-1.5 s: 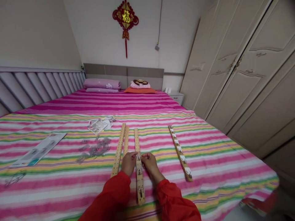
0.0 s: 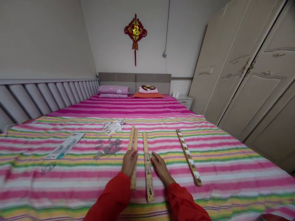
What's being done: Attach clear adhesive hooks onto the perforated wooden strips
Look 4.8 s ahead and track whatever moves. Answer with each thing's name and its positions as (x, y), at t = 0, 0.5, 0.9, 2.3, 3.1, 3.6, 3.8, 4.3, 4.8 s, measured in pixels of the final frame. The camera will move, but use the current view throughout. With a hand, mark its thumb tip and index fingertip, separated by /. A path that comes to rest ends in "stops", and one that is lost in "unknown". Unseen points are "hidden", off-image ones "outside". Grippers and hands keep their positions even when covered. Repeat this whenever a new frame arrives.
clear adhesive hook: hidden hidden (114, 152) (130, 158) (146, 160) (146, 158) (147, 153) (147, 147) (146, 147)
clear adhesive hook: hidden hidden hidden (116, 157) (113, 150) hidden hidden hidden hidden
left hand: (136, 153)/(138, 151) (112, 153)/(114, 152) (111, 153)/(110, 151) (114, 158)/(113, 156) (118, 154)/(117, 150) (147, 157)/(146, 156) (146, 152)/(145, 153) (146, 144)/(144, 146) unknown

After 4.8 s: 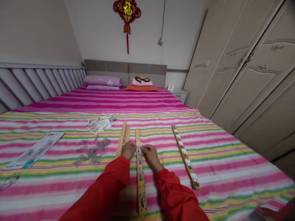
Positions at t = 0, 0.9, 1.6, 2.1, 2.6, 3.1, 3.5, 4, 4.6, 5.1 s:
perforated wooden strip with clear hooks: (140, 165) (140, 165) (140, 165) (140, 166) (139, 178) stops
clear adhesive hook: (139, 149) (138, 148) (139, 149) (139, 151) (138, 164) stops
clear adhesive hook: hidden hidden hidden hidden hidden hidden (95, 155) (112, 164) (128, 171) (134, 172)
right hand: (141, 148)/(142, 148) (141, 149)/(142, 149) (141, 149)/(141, 151) (140, 151)/(142, 157) (139, 163)/(142, 170) (141, 163)/(144, 169) (141, 163)/(143, 169) (143, 163)/(144, 165) (131, 177)/(132, 173) (137, 173)/(134, 175)

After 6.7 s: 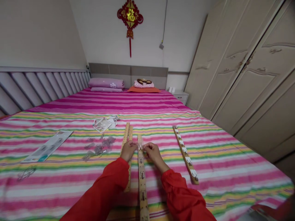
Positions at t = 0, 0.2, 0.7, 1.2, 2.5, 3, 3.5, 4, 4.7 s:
clear adhesive hook: hidden hidden hidden hidden hidden hidden (106, 152) (118, 161) (138, 168)
left hand: (140, 144)/(138, 144) (138, 146)/(137, 144) (138, 147)/(138, 146) (138, 147)/(139, 143) (124, 147)/(127, 146) (103, 149)/(103, 149) (110, 153)/(109, 155) (118, 165)/(122, 164) (134, 171)/(137, 166)
right hand: (143, 146)/(144, 148) (142, 147)/(145, 150) (142, 147)/(145, 150) (142, 148)/(144, 150) (147, 151)/(146, 150) (147, 151)/(146, 155) (147, 151)/(146, 154) (146, 158)/(145, 161) (138, 166)/(139, 165)

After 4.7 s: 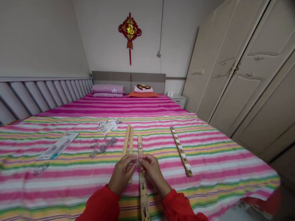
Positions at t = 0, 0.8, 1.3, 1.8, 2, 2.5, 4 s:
perforated wooden strip with clear hooks: (142, 171) (142, 171) (142, 171) (142, 171) (142, 171) (142, 171) (141, 165)
clear adhesive hook: (138, 160) (137, 164) (139, 149) (140, 140) stops
left hand: (136, 162)/(138, 159) (134, 161)/(137, 160) (138, 148)/(137, 147) (138, 140)/(139, 139) (138, 140)/(139, 139) (137, 140)/(139, 140) (139, 140)/(142, 139)
right hand: (138, 158)/(140, 159) (137, 162)/(137, 155) (143, 144)/(144, 148) (142, 137)/(142, 139) stops

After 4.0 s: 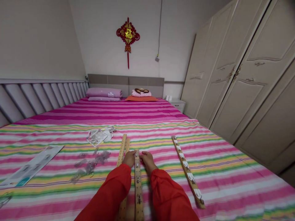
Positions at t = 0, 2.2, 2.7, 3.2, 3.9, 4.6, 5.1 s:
perforated wooden strip with clear hooks: (138, 188) hidden (177, 170) (180, 170) stops
perforated wooden strip: (127, 147) (127, 147) (127, 147) (127, 147) (127, 147) (125, 174) (128, 174)
clear adhesive hook: (137, 154) hidden (169, 138) stops
left hand: (135, 155)/(139, 153) (103, 184)/(104, 185) (103, 184)/(104, 185) (104, 183)/(103, 186) (103, 184)/(104, 187) stops

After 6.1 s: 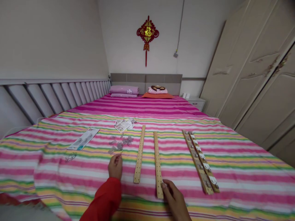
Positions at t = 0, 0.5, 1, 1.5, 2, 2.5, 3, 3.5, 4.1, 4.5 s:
clear adhesive hook: (112, 150) (113, 150) (123, 153) (149, 167) (158, 178) (163, 179) (161, 185) (160, 187) stops
left hand: (121, 156)/(120, 155) (110, 152)/(109, 154) (118, 158)/(118, 155) (141, 175)/(147, 171) (153, 188)/(159, 184) (154, 175)/(153, 174) (160, 182)/(157, 182) stops
right hand: (162, 183)/(161, 182) (163, 186)/(162, 183) (162, 183)/(160, 182) (160, 173)/(160, 180) (163, 173)/(163, 180) (165, 171)/(167, 177) (162, 176)/(165, 180) (161, 176)/(164, 180) (160, 177)/(164, 181) (165, 183)/(165, 192)

